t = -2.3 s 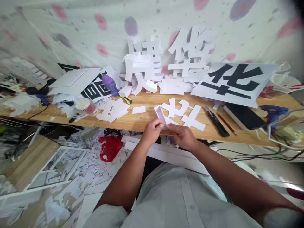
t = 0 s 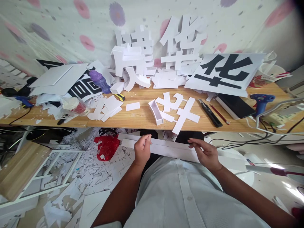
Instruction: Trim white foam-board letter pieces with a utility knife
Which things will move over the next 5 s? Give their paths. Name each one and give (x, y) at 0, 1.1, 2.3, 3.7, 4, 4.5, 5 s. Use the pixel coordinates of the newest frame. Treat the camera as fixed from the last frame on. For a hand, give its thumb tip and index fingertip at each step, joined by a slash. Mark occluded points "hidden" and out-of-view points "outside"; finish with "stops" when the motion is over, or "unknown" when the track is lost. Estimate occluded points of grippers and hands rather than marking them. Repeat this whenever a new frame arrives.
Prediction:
box-shaped white foam letter stroke: (156, 112) (156, 112) (156, 112) (156, 110) (156, 106) stops
cross-shaped white foam piece: (185, 114) (185, 114) (185, 114) (187, 107) (187, 103) (183, 94) (183, 94)
long white foam strip: (170, 152) (169, 153) (173, 158) (166, 155) stops
left hand: (149, 137)/(152, 136) (158, 142)/(155, 147) (157, 150)/(155, 156) (157, 117)/(151, 101) (154, 113)/(152, 101) (158, 112)/(151, 99) (156, 110)/(150, 98)
right hand: (194, 144)/(190, 140) (191, 152)/(186, 146) (184, 148)/(179, 144) (183, 124)/(176, 118) (184, 120)/(178, 113) (167, 128)/(160, 118) (163, 122)/(156, 112)

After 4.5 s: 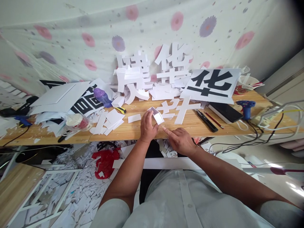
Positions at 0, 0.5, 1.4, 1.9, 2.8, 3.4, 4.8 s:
box-shaped white foam letter stroke: (157, 116) (156, 116) (156, 116) (156, 116) (157, 117) (161, 124) (162, 129)
left hand: (160, 122)/(152, 111) (157, 120)/(151, 110) (157, 120)/(151, 111) (158, 121)/(151, 111) (157, 122)/(153, 112) (158, 132)/(160, 122) (158, 121)/(156, 114)
right hand: (169, 137)/(162, 128) (165, 131)/(158, 122) (168, 128)/(162, 119) (168, 129)/(164, 119) (174, 134)/(177, 138) (175, 153)/(181, 155) (167, 138)/(166, 144)

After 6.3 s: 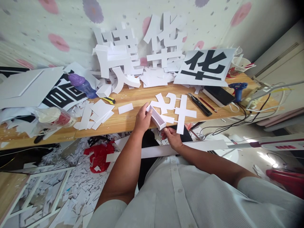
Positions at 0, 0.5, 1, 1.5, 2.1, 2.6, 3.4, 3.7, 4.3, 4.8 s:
left hand: (151, 110)/(149, 103) (151, 110)/(149, 103) (151, 109)/(150, 103) (152, 109)/(149, 103) (141, 133)/(144, 134) (175, 149)/(177, 152) (177, 146)/(177, 146) (178, 149)/(177, 147) (174, 149)/(174, 146) (168, 149)/(170, 150)
right hand: (164, 128)/(164, 134) (163, 128)/(163, 134) (162, 129)/(162, 134) (161, 134)/(163, 136) (178, 147)/(172, 144) (178, 148)/(178, 151) (176, 151)/(177, 151) (175, 152)/(176, 151) (172, 152)/(166, 145) (170, 149)/(164, 149)

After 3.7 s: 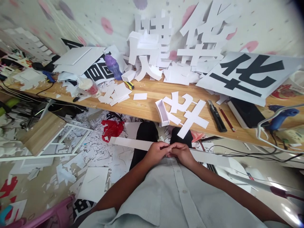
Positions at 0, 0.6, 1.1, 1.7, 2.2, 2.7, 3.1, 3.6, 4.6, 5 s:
box-shaped white foam letter stroke: (162, 113) (162, 113) (162, 113) (162, 112) (163, 115) (162, 115) (166, 114) (173, 112) (175, 113) (170, 115)
black utility knife: (217, 117) (217, 117) (217, 117) (217, 117) (217, 117) (214, 112) (222, 119) (210, 123) (188, 129) (196, 129)
left hand: (172, 149)/(172, 148) (167, 147)/(169, 144) (162, 144)/(163, 147) (156, 120)/(162, 106) (159, 116)/(169, 110) (158, 116)/(164, 110) (165, 118)/(166, 109) (173, 117)/(171, 108) (175, 117)/(182, 111) (168, 117)/(176, 116)
right hand: (167, 150)/(169, 150) (165, 149)/(163, 141) (164, 146)/(159, 144) (159, 139)/(163, 145) (181, 143)/(177, 138) (216, 121)/(218, 114) (216, 126)/(223, 117) unknown

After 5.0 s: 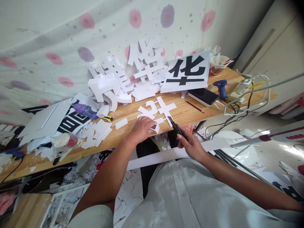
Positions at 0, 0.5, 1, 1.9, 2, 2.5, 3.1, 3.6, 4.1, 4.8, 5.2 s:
box-shaped white foam letter stroke: (153, 127) (144, 127) (143, 125) (141, 121) stops
black utility knife: (176, 128) (170, 131) (164, 134) (151, 127) stops
left hand: (151, 129)/(158, 126) (141, 128)/(149, 128) unknown
right hand: (178, 135)/(175, 127) (175, 138)/(172, 133) (169, 139)/(168, 137) (158, 128)/(152, 124) (157, 127)/(151, 124) (155, 125)/(149, 124) stops

